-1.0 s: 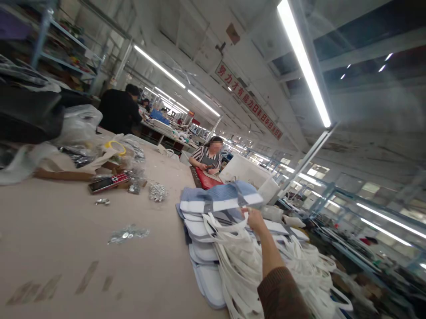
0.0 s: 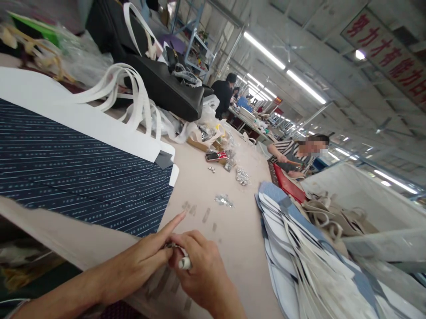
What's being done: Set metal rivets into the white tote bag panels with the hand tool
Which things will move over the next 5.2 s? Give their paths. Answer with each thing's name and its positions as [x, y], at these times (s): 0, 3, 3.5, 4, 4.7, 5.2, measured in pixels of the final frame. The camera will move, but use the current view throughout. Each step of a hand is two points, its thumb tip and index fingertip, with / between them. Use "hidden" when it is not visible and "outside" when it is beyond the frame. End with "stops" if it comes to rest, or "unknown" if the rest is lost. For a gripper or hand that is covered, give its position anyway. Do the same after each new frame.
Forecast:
navy and white tote bag panel: [83, 159] [65, 164] [61, 187] [55, 219] [78, 291] [81, 302]
white-handled rivet setting tool: [182, 259] hidden hidden hidden [237, 244] [237, 244]
small metal rivet: [170, 244] hidden hidden hidden [157, 269] [163, 273]
left hand: [172, 245]/[181, 214] [106, 134]/[101, 128] unknown

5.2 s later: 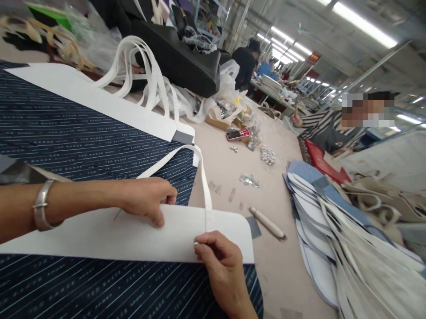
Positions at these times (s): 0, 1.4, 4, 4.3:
navy and white tote bag panel: [133, 261] [161, 252] hidden [168, 210]
small round metal washer: hidden hidden [234, 190] [204, 202]
left hand: [159, 225]/[164, 211] [190, 220]/[193, 223] unknown
right hand: [196, 245]/[191, 245] [201, 235]/[207, 240] [234, 188]/[231, 197] [208, 201]/[202, 205]

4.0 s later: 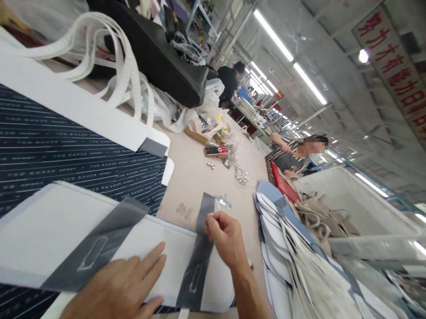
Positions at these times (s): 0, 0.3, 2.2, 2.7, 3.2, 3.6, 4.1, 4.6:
navy and white tote bag panel: hidden [116, 248] hidden [116, 251] [106, 249] [99, 251] [88, 254] [92, 251]
white-handled rivet setting tool: [239, 261] [239, 261] [230, 243] [244, 237] [194, 232] [194, 234] [194, 236] [191, 231]
small round metal washer: [207, 217] [169, 233] [169, 230] [169, 230] hidden hidden hidden hidden
right hand: [208, 217]/[203, 226] [174, 234]/[166, 240] [226, 242]/[223, 242] [267, 226]/[265, 227] [226, 211]/[218, 217] [221, 212]/[216, 222] [222, 214]/[216, 220] [227, 213]/[213, 212]

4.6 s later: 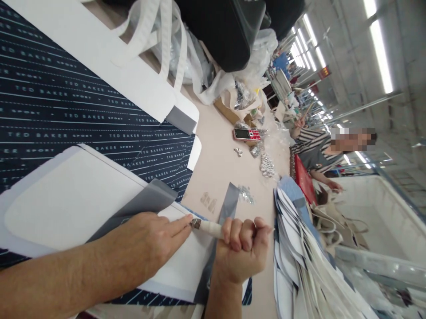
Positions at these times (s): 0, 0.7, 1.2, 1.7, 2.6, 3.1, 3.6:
navy and white tote bag panel: [116, 226] [126, 227] [132, 227] [131, 227] [311, 239] outside [346, 259]
white-handled rivet setting tool: [221, 231] [216, 238] [200, 199] [207, 218] hidden hidden hidden
right hand: [268, 223]/[256, 222] [235, 223]/[213, 226] [184, 167]/[173, 179] [198, 188]/[181, 197] unknown

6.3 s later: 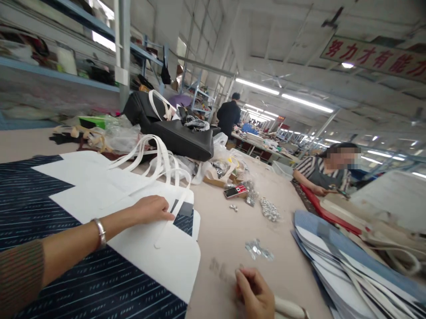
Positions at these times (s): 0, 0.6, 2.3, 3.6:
navy and white tote bag panel: [110, 253] outside outside outside
left hand: [173, 215]/[159, 217] [250, 264]/[234, 267] outside outside
right hand: [243, 268]/[241, 278] outside outside outside

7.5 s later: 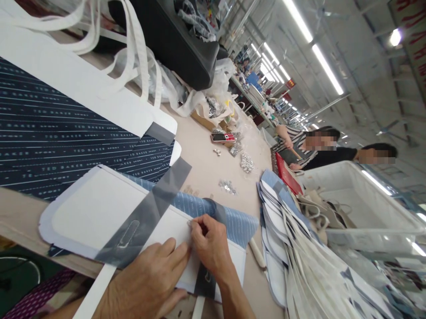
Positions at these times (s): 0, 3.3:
navy and white tote bag panel: [146, 230] [134, 232]
white-handled rivet setting tool: [257, 253] [214, 230]
left hand: [189, 289]/[191, 259] [176, 241]/[187, 233]
right hand: [196, 223]/[190, 231] [232, 212]/[227, 214]

